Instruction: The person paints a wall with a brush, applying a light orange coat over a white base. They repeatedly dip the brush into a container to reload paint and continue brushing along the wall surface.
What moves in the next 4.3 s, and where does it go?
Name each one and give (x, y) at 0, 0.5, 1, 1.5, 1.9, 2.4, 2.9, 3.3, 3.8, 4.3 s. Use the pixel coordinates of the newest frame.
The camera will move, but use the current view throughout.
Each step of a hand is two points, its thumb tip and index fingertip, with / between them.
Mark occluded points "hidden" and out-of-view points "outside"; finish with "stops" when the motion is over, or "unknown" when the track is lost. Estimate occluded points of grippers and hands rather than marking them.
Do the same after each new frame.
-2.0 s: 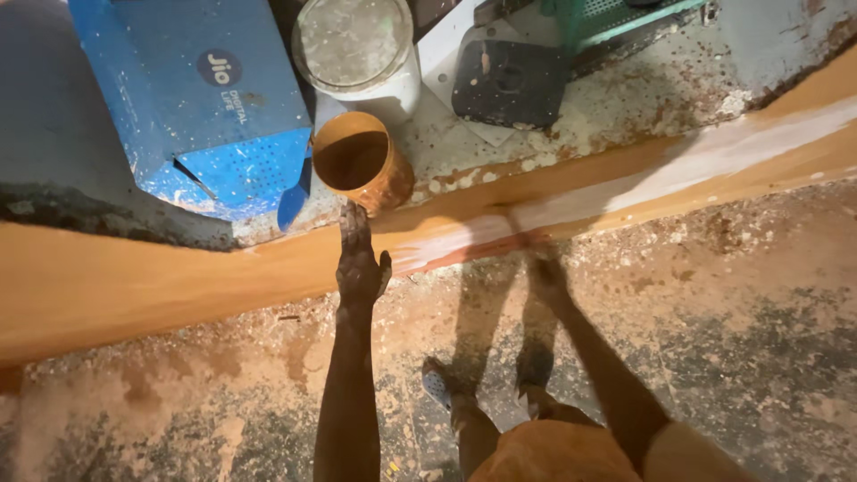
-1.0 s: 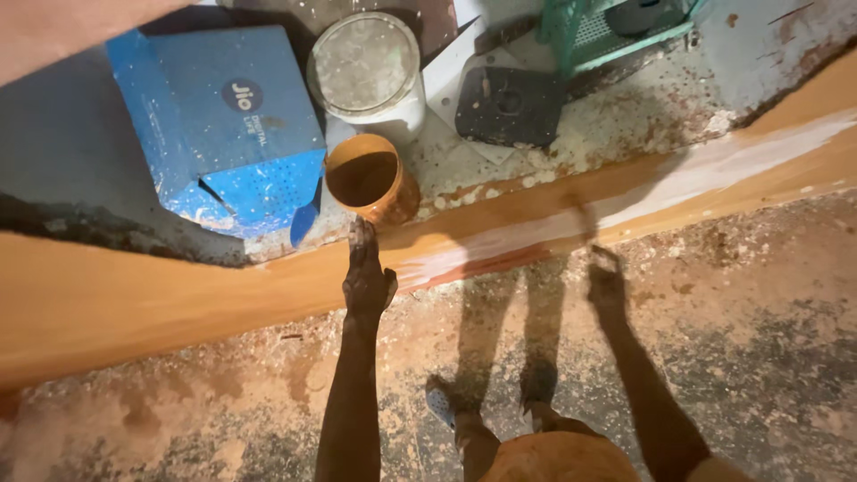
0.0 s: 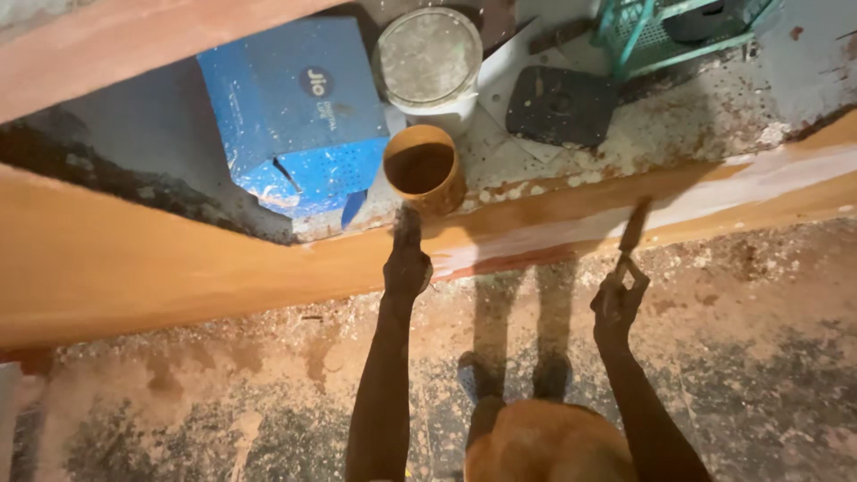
flat paintbrush: (627, 246) (425, 291) (508, 266) (516, 260) (428, 161) (395, 156) (685, 207) (715, 205) outside (702, 212)
left hand: (417, 254)/(413, 209) (416, 254)/(419, 212) (420, 254)/(417, 215) (423, 251)/(418, 212) (419, 246)/(410, 210) (417, 251)/(410, 207) (444, 231)/(419, 198) (618, 202)/(606, 164) (590, 202)/(588, 165) (570, 214)/(574, 165)
right hand: (598, 277)/(609, 258) (431, 306)/(432, 290) (488, 287)/(506, 263) (483, 295)/(487, 267) (462, 189)/(447, 171) (416, 163)/(414, 151) (715, 253)/(698, 226) (745, 244)/(733, 224) outside (701, 249)/(711, 224)

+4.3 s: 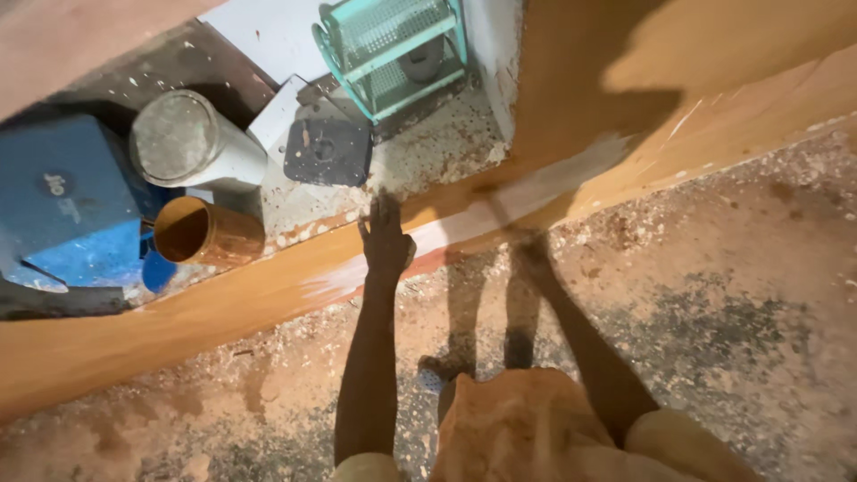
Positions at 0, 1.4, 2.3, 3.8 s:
flat paintbrush: (503, 218) (553, 202) (512, 230) (348, 280)
left hand: (400, 237)/(391, 196) (403, 241)/(392, 197) (398, 234)/(388, 194) (253, 299)/(222, 275)
right hand: (507, 251)/(513, 228) (554, 220)/(552, 220) (573, 218)/(578, 212) (351, 300)/(355, 277)

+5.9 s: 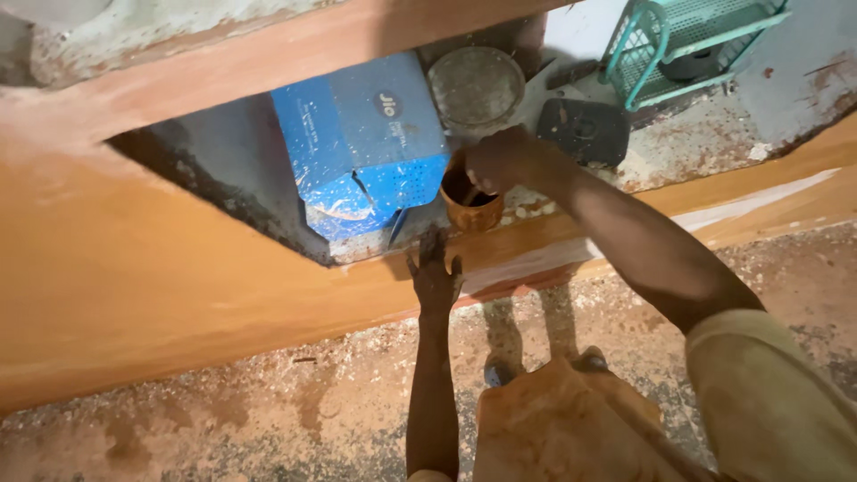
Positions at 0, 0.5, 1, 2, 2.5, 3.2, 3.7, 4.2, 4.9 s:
flat paintbrush: (474, 189) (681, 160) outside (811, 213) (822, 217) (689, 233) outside outside (846, 207)
left hand: (457, 259)/(441, 229) (463, 250)/(445, 226) (639, 228)/(626, 198) (710, 193)/(718, 153) (710, 192)/(718, 151) (707, 194)/(721, 147) (712, 189)/(726, 143) (696, 189)/(706, 149) (688, 189)/(698, 151)
right hand: (493, 185)/(480, 176) (731, 191)/(707, 167) outside outside outside (804, 236)/(806, 225) outside outside outside

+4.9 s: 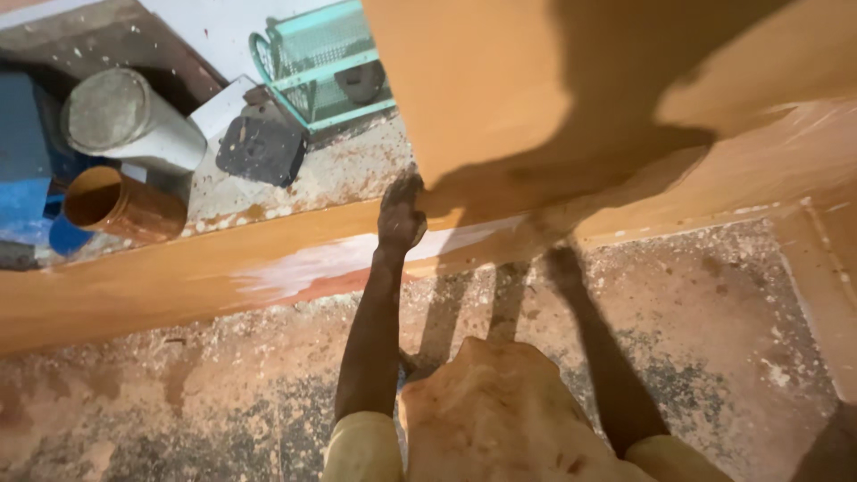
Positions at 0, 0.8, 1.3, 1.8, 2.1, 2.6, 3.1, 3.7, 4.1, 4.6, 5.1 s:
flat paintbrush: (549, 236) (398, 272) (424, 252) (408, 256) (406, 262) (369, 267) (340, 274) (421, 255) (301, 274) (389, 254) (401, 253)
left hand: (417, 215)/(418, 180) (317, 245)/(293, 212) (274, 244)/(257, 217) (264, 243)/(260, 221) (265, 249)/(257, 224) (264, 255)/(254, 222) (272, 254)/(259, 219) (273, 256)/(251, 218) (276, 253)/(255, 216) stops
right hand: (562, 240)/(565, 222) (417, 283)/(419, 259) (417, 275)/(431, 251) (404, 279)/(409, 264) (408, 273)/(416, 263) (376, 278)/(377, 263) (356, 288)/(359, 279) (410, 273)/(420, 262) (316, 296)/(316, 279) (377, 273)/(382, 265) (400, 279)/(406, 262)

